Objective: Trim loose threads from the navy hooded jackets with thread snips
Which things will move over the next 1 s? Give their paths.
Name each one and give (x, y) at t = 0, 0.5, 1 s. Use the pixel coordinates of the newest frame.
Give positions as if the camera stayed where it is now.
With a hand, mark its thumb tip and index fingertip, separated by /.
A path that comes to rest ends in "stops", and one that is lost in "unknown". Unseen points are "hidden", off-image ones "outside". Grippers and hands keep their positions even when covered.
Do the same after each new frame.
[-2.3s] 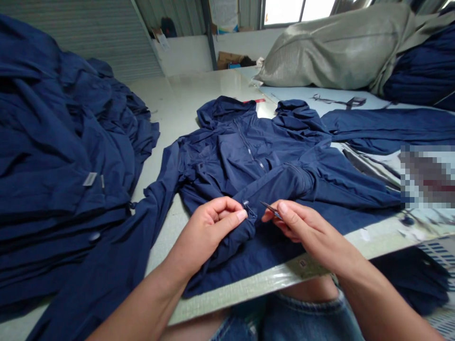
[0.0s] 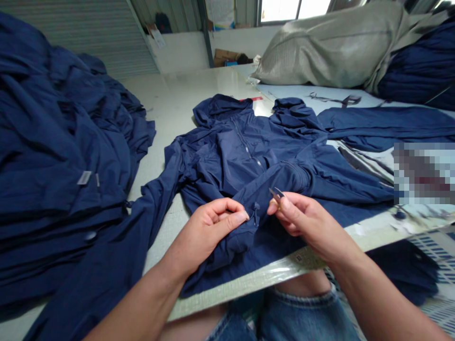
metal thread snips: (278, 197) (310, 206) (337, 216)
left hand: (250, 215)/(245, 219) (219, 200)/(216, 185) (173, 265)/(171, 255)
right hand: (273, 201)/(266, 217) (291, 208)/(288, 221) (316, 216)/(313, 227)

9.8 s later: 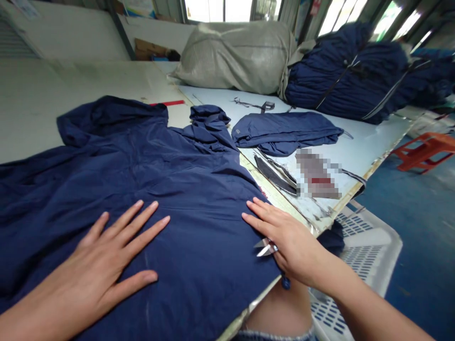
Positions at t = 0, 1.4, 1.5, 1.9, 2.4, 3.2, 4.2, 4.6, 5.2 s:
navy hooded zip jacket: (139, 194) (133, 218) (136, 218) (111, 224) (109, 223) (116, 219) (118, 219) (120, 218) (122, 217)
metal thread snips: (269, 248) (215, 288) (212, 291) (212, 293) (235, 263) (192, 280) (181, 301) stops
left hand: (157, 263)/(168, 225) (177, 334)/(166, 285) (180, 330)/(168, 280) (169, 308)/(168, 295) (158, 301)/(166, 288) (153, 297)/(168, 295) (150, 307)/(171, 302) (153, 307)/(172, 302) (154, 305)/(172, 304)
right hand: (275, 243)/(244, 218) (206, 295)/(196, 293) (212, 290)/(199, 296) (179, 291)/(182, 303) (213, 262)/(208, 267) (179, 295)/(175, 281) (177, 319)/(174, 302) (177, 318)/(175, 304) (176, 316)/(174, 307)

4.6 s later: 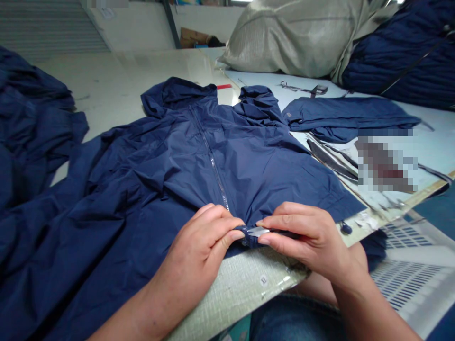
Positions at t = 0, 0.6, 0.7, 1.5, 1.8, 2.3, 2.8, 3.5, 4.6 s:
navy hooded zip jacket: (212, 163) (213, 163) (213, 163) (213, 173) (219, 176) (216, 189) (212, 195) (206, 193) (218, 177)
metal thread snips: (263, 232) (263, 232) (263, 232) (279, 215) (288, 214) (268, 237) (255, 234) (279, 234) (233, 155)
left hand: (240, 231)/(249, 234) (241, 229)/(249, 234) (241, 229)/(250, 234) (256, 258)/(263, 239) (265, 307)/(273, 257) outside/(106, 292) outside/(136, 282) unknown
right hand: (261, 241)/(256, 233) (262, 239)/(257, 234) (262, 238)/(257, 234) (274, 217)/(266, 216) (286, 216)/(275, 207) (274, 234)/(251, 222) (258, 239)/(238, 223) (272, 244)/(259, 223) (213, 155)/(225, 172)

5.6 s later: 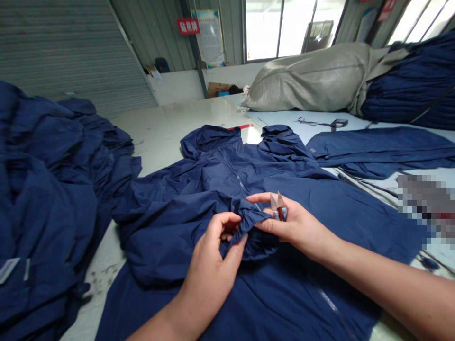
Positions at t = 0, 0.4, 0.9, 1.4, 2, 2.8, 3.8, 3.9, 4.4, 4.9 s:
metal thread snips: (278, 207) (278, 203) (284, 199) (284, 201) (278, 213) (284, 202) (278, 215) (274, 223) (281, 198) (293, 207)
left hand: (243, 236)/(239, 222) (226, 215)/(235, 225) (225, 217)/(232, 214) (225, 220)/(223, 207) (226, 215)/(223, 221) (217, 211)/(221, 218) (236, 222)/(229, 225) (236, 225)/(227, 229) (239, 221)/(238, 222) (238, 224)/(245, 227)
right hand: (252, 222)/(247, 206) (257, 208)/(270, 221) (260, 203)/(278, 219) (254, 213)/(258, 212) (249, 240)/(259, 232) (264, 211)/(268, 218) (247, 234)/(262, 231) (245, 241)/(263, 254) (262, 209)/(272, 216) (254, 217)/(258, 218)

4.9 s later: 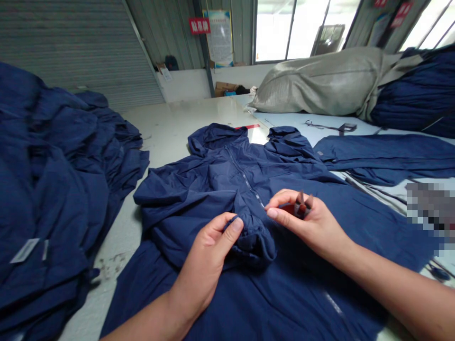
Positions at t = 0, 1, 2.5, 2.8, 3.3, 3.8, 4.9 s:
metal thread snips: (303, 206) (296, 204) (318, 170) (307, 217) (275, 230) (278, 244) (281, 249)
left hand: (247, 219)/(253, 223) (264, 244)/(259, 234) (237, 218)/(234, 228) (247, 222)/(241, 235) (253, 229)/(250, 240) (253, 234)/(255, 244) (258, 237)/(261, 247)
right hand: (263, 213)/(266, 215) (273, 218)/(278, 227) (298, 167)/(295, 167) (270, 227)/(269, 230) (278, 233)/(252, 233) (270, 260)/(267, 255) (268, 266)/(269, 263)

